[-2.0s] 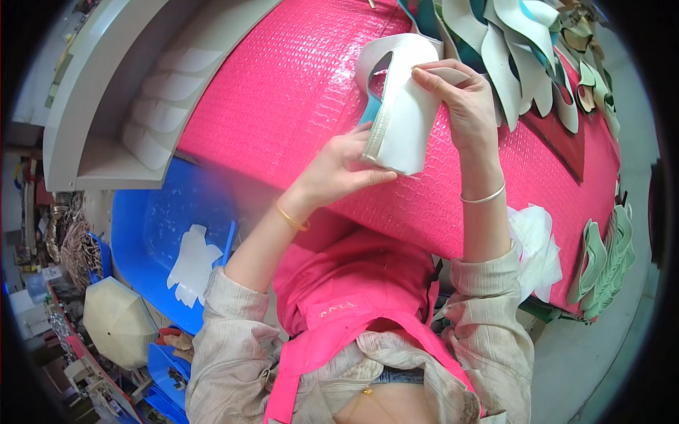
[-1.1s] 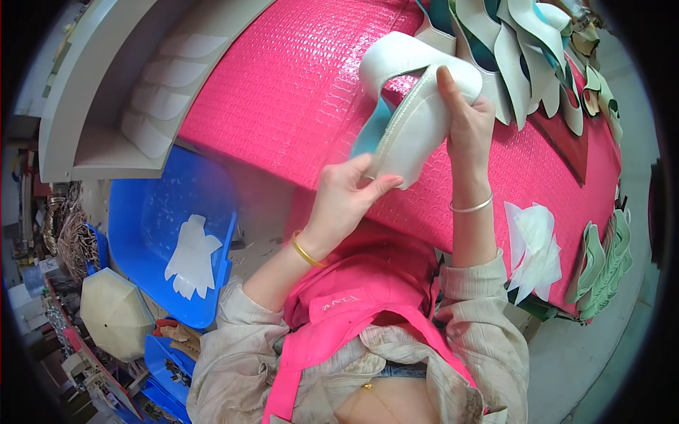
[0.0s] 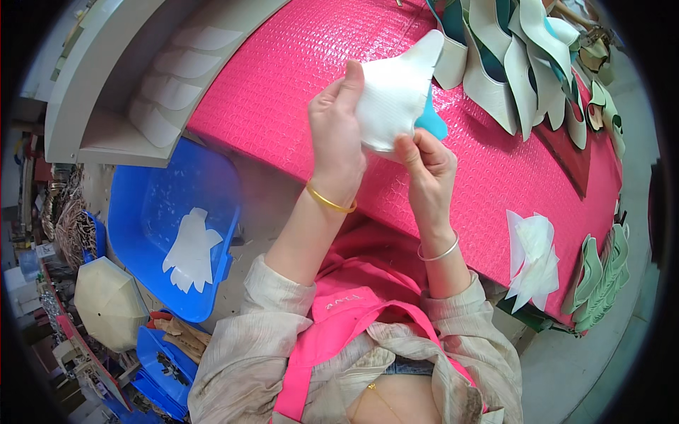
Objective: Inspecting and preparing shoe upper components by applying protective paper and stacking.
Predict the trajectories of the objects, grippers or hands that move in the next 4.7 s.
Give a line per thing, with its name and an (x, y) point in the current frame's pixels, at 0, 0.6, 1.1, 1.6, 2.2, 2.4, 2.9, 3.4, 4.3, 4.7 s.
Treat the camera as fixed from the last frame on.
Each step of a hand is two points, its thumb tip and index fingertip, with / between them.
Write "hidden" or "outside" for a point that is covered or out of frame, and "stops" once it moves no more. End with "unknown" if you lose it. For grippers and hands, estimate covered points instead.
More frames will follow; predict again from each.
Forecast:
white shoe upper with green and teal lining: (393, 98) (399, 105) (392, 92) (341, 59) (345, 49) (393, 31) (392, 52) (378, 74) (382, 100) (380, 110)
left hand: (349, 61)/(379, 80) (423, 174)/(422, 164) (396, 143)/(403, 129) (339, 86)/(274, 77) (256, 30)/(323, 2) outside (304, 27)/(373, 4) (289, 67)/(349, 35) (297, 81)/(348, 45) (297, 71)/(349, 51)
right hand: (392, 140)/(392, 150) (442, 94)/(423, 121) (410, 128)/(397, 108) (343, 119)/(342, 92) (418, 79)/(424, 72) (419, 49)/(431, 27) (444, 63)/(457, 61) (440, 74)/(440, 76) (437, 97)/(439, 108) (435, 108)/(426, 108)

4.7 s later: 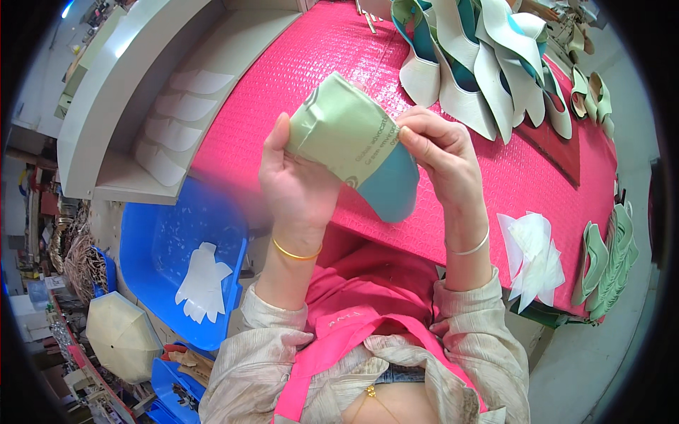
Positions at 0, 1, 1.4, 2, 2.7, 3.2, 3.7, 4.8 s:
white shoe upper with green and teal lining: (352, 140) (417, 86) (394, 127) (394, 125) (360, 152) (337, 175) (363, 154) (346, 149)
left hand: (279, 115)/(321, 92) (367, 76)/(402, 76) (366, 174)/(391, 157) (372, 166)/(396, 146) (358, 179)/(368, 166) (384, 226)/(381, 205) (379, 211)/(385, 199) (386, 184)/(378, 182)
right hand: (401, 131)/(394, 132) (497, 29)/(449, 42) (410, 56)/(414, 78) (402, 48)/(415, 64) (394, 130)/(410, 121) (336, 126)/(326, 115) (433, 200)/(428, 193) (413, 176)/(411, 168)

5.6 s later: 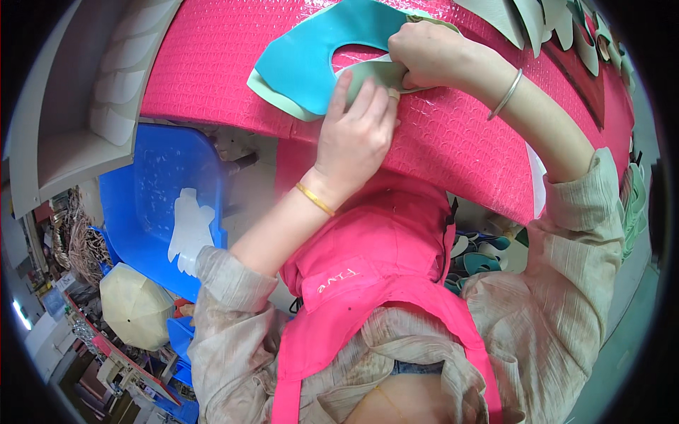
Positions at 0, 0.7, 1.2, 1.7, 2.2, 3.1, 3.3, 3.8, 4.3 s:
white shoe upper with green and teal lining: (324, 61) (335, 62) (346, 55) (436, 31) (429, 53) (445, 40) (445, 34) (386, 52) (380, 48)
left hand: (393, 114)/(393, 90) (421, 115)/(426, 87) (446, 109)/(448, 80) (432, 111)/(427, 109) (414, 120)/(417, 104) (437, 108)/(437, 100) (407, 112)/(405, 110) (375, 129)/(385, 106) (399, 131)/(403, 103)
right hand: (413, 80)/(412, 67) (436, 74)/(430, 60) (430, 56)/(431, 52) (484, 77)/(477, 76) (451, 81)/(444, 62) (477, 75)/(457, 50) (474, 76)/(460, 51) (403, 87)/(390, 56) (424, 84)/(400, 62)

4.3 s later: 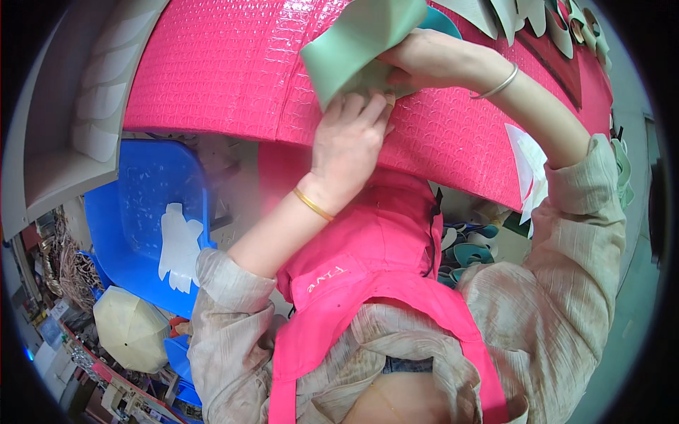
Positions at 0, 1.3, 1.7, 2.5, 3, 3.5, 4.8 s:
white shoe upper with green and teal lining: (359, 48) (397, 42) (370, 52) (398, 57) (409, 64) (403, 41) (281, 61)
left hand: (382, 128)/(384, 100) (418, 113)/(415, 97) (383, 135)/(389, 105) (416, 126)/(418, 92) (361, 137)/(363, 113) (385, 150)/(390, 126) (262, 106)/(234, 71)
right hand: (403, 80)/(379, 60) (433, 61)/(422, 52) (406, 79)/(391, 65) (417, 70)/(406, 54) (395, 136)/(378, 94) (453, 127)/(438, 107) (318, 65)/(306, 45)

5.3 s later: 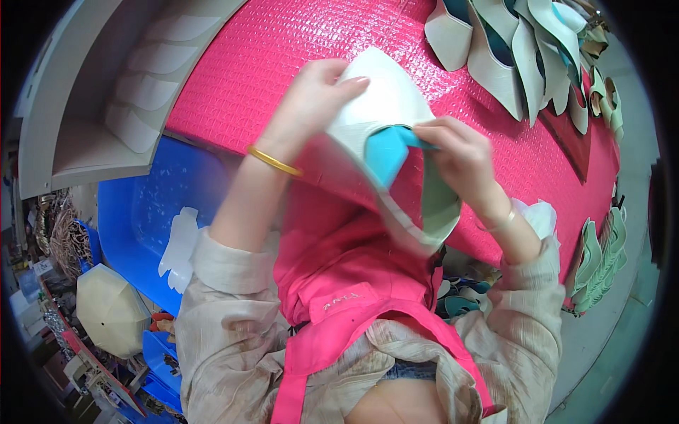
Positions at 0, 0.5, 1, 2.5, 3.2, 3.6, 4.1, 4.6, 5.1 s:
white shoe upper with green and teal lining: (384, 132) (422, 171) (404, 169) (396, 178) (404, 189) (407, 189) (405, 186) (413, 187) (413, 173)
left hand: (371, 86)/(365, 86) (375, 176)/(365, 164) (370, 131)/(363, 106) (400, 220)/(401, 198) (390, 204)/(390, 173) (393, 193)/(387, 160) (399, 170)/(398, 144) (406, 161)/(411, 137) (457, 272)/(453, 258)
right hand: (437, 146)/(425, 132) (466, 163)/(457, 152) (440, 152)/(439, 137) (383, 154)/(375, 142) (375, 149)/(368, 134) (385, 137)/(378, 119) (406, 130)/(403, 111) (406, 119)/(406, 103) (419, 140)/(408, 121)

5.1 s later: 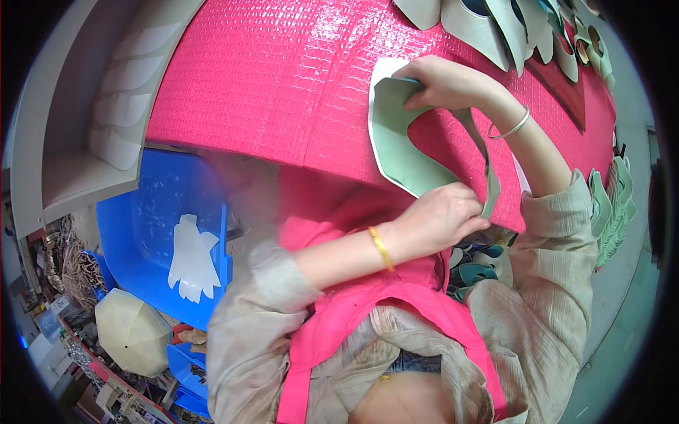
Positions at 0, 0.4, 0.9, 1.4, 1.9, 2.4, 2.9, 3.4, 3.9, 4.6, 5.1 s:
white shoe upper with green and teal lining: (405, 138) (417, 156) (425, 163) (415, 154) (413, 133) (415, 160) (421, 161) (419, 156) (420, 156) (429, 157) (450, 118)
left hand: (467, 238)/(461, 223) (400, 162)/(400, 129) (409, 150)/(409, 120) (398, 132)/(387, 70) (412, 168)/(416, 134) (399, 167)/(400, 137) (405, 150)/(406, 121) (409, 146)/(407, 119) (418, 137)/(420, 113) (431, 128)/(431, 107) (441, 117)/(444, 95)
right hand: (407, 103)/(393, 86) (410, 105)/(407, 86) (405, 96)/(402, 77) (420, 114)/(406, 103) (417, 120)/(403, 95) (404, 114)/(397, 95) (400, 103)/(396, 86) (405, 94)/(405, 77) (424, 91)/(418, 76) (446, 94)/(447, 82) (478, 116)/(474, 103)

